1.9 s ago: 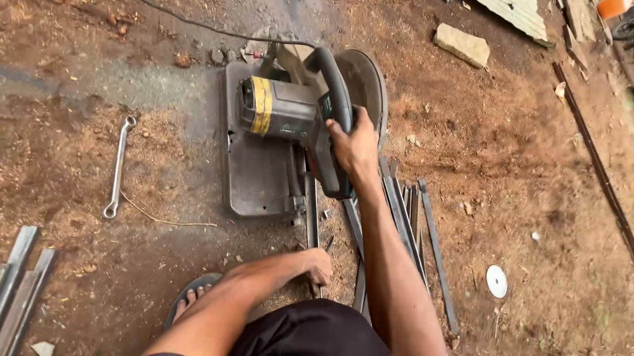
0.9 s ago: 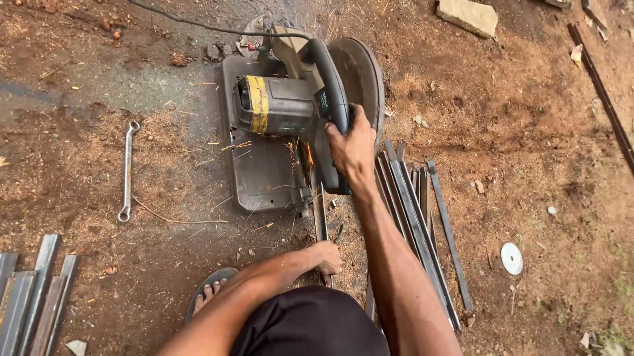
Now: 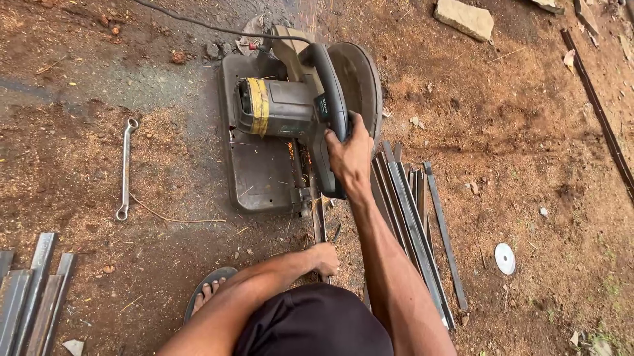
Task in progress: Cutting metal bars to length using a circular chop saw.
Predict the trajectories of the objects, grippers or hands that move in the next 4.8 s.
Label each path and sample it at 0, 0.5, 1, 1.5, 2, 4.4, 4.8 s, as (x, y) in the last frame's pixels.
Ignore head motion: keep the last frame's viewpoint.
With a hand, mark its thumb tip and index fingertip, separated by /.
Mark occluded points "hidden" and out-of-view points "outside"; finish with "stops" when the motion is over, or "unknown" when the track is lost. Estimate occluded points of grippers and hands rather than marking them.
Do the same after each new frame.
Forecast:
circular chop saw: (314, 116) (314, 115) (313, 116) (311, 117) (306, 123) hidden (349, 96)
steel angle bar: hidden hidden hidden hidden hidden outside (158, 222)
left hand: (322, 288)/(315, 267) (328, 277)/(321, 267) (343, 283)/(330, 273) (330, 252)/(338, 261) (322, 290)/(319, 273) outside (133, 196)/(207, 216)
right hand: (330, 132)/(348, 113) (329, 133)/(346, 117) (330, 136)/(346, 120) (326, 143)/(343, 126) (319, 147)/(339, 130) unknown

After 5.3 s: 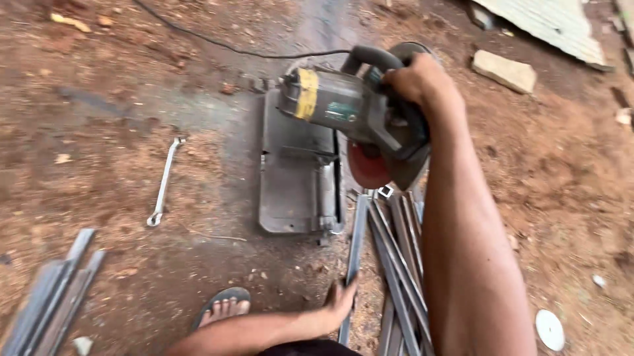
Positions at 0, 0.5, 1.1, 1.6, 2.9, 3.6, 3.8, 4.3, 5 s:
circular chop saw: (367, 114) (361, 116) (354, 128) (357, 126) (356, 127) (353, 129) stops
steel angle bar: (353, 269) (346, 253) (345, 257) (350, 249) (354, 255) stops
left hand: (357, 272)/(353, 288) (349, 253)/(348, 268) (349, 248)/(348, 265) (354, 248)/(352, 266) (354, 299)/(349, 290) (355, 302)/(351, 295) (357, 303)/(350, 296) (357, 303)/(353, 302) (357, 303)/(348, 288)
right hand: (386, 78)/(394, 74) (380, 106)/(395, 91) (368, 132)/(391, 114) (373, 139)/(392, 120) (371, 144)/(388, 126) (371, 149)/(386, 131) (371, 150)/(388, 132) (370, 154)/(386, 135) (367, 156)/(385, 138)

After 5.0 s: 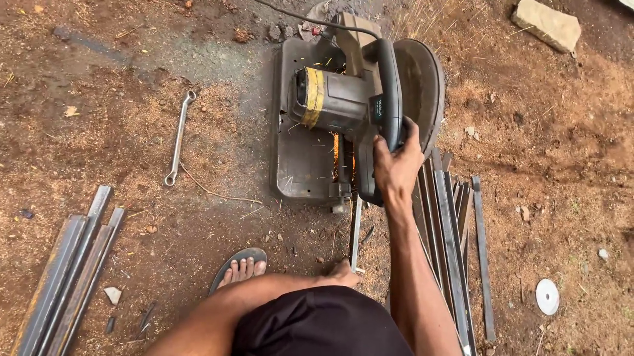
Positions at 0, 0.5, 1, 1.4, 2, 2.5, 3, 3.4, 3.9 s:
circular chop saw: (367, 109) (362, 110) (369, 116) (397, 88) (399, 86) (397, 89) (384, 108) (377, 114) (370, 109)
steel angle bar: (356, 235) (353, 238) (350, 239) (351, 237) (506, 278) (351, 252) (349, 234) (348, 232) (349, 228)
left hand: (355, 281)/(347, 265) (354, 281)/(348, 267) (355, 277)/(345, 273) (352, 280)/(340, 265) (459, 282)/(451, 273) (354, 289)/(349, 272) (346, 272)/(343, 258) (351, 268)/(344, 257) (341, 284)/(345, 257)
right hand: (381, 138)/(402, 118) (377, 140)/(397, 120) (382, 141)/(404, 123) (428, 61)/(432, 49) (428, 54)/(436, 50) (426, 56)/(428, 51) (410, 102)/(430, 82) (396, 124)/(418, 104) (387, 127)/(409, 109)

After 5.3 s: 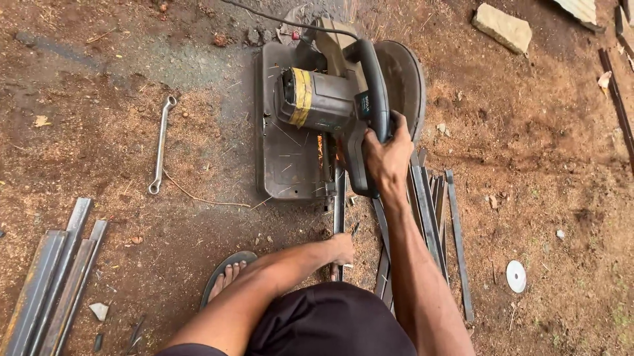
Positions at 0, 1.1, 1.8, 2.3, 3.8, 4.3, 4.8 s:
circular chop saw: (353, 110) (352, 111) (351, 110) (343, 115) (366, 67) (369, 32) (369, 32)
steel angle bar: (339, 227) (342, 225) (342, 226) (342, 231) (422, 292) hidden hidden
right hand: (372, 131)/(389, 113) (371, 134)/(388, 117) (367, 136)/(386, 120) (364, 138)/(388, 122) (411, 179)/(432, 138) (465, 331)/(491, 306) (432, 354)/(442, 315)

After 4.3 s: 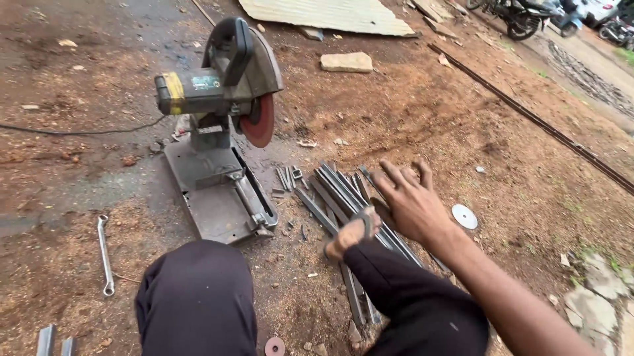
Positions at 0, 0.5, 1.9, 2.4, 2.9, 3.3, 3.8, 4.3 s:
circular chop saw: (226, 91) (226, 91) (226, 91) (226, 91) (232, 83) (232, 121) (230, 130) (230, 128)
steel angle bar: hidden hidden (283, 241) (278, 238) (278, 240) (285, 234) (280, 227) (279, 223)
right hand: (373, 200)/(373, 170) (364, 234)/(357, 205) unknown

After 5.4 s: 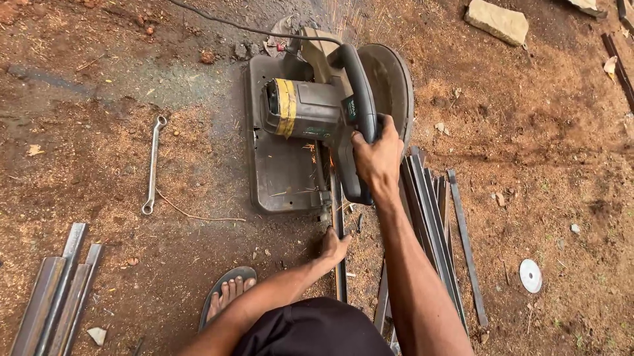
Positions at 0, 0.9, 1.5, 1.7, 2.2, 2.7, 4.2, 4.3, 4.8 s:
circular chop saw: (341, 118) (341, 120) (342, 119) (341, 119) (343, 121) (342, 122) (360, 93) (361, 94) (350, 92)
steel angle bar: (339, 237) (340, 238) (342, 239) (341, 238) (343, 240) (344, 243) (337, 242) (347, 244) (398, 275)
left hand: (349, 236)/(335, 230) (352, 239)/(336, 232) (353, 236)/(340, 234) (348, 235)/(338, 233) (352, 238)/(336, 231) (355, 238)/(337, 230) (348, 273)/(331, 255) (359, 278)/(349, 272) (404, 308)/(408, 303)
right hand: (357, 134)/(373, 119) (356, 138)/(373, 123) (359, 140)/(374, 125) (359, 141)/(376, 125) (359, 143)/(375, 127) (356, 146)/(374, 132) (386, 66)/(393, 56) (387, 63)/(397, 56) (370, 62)/(377, 68)

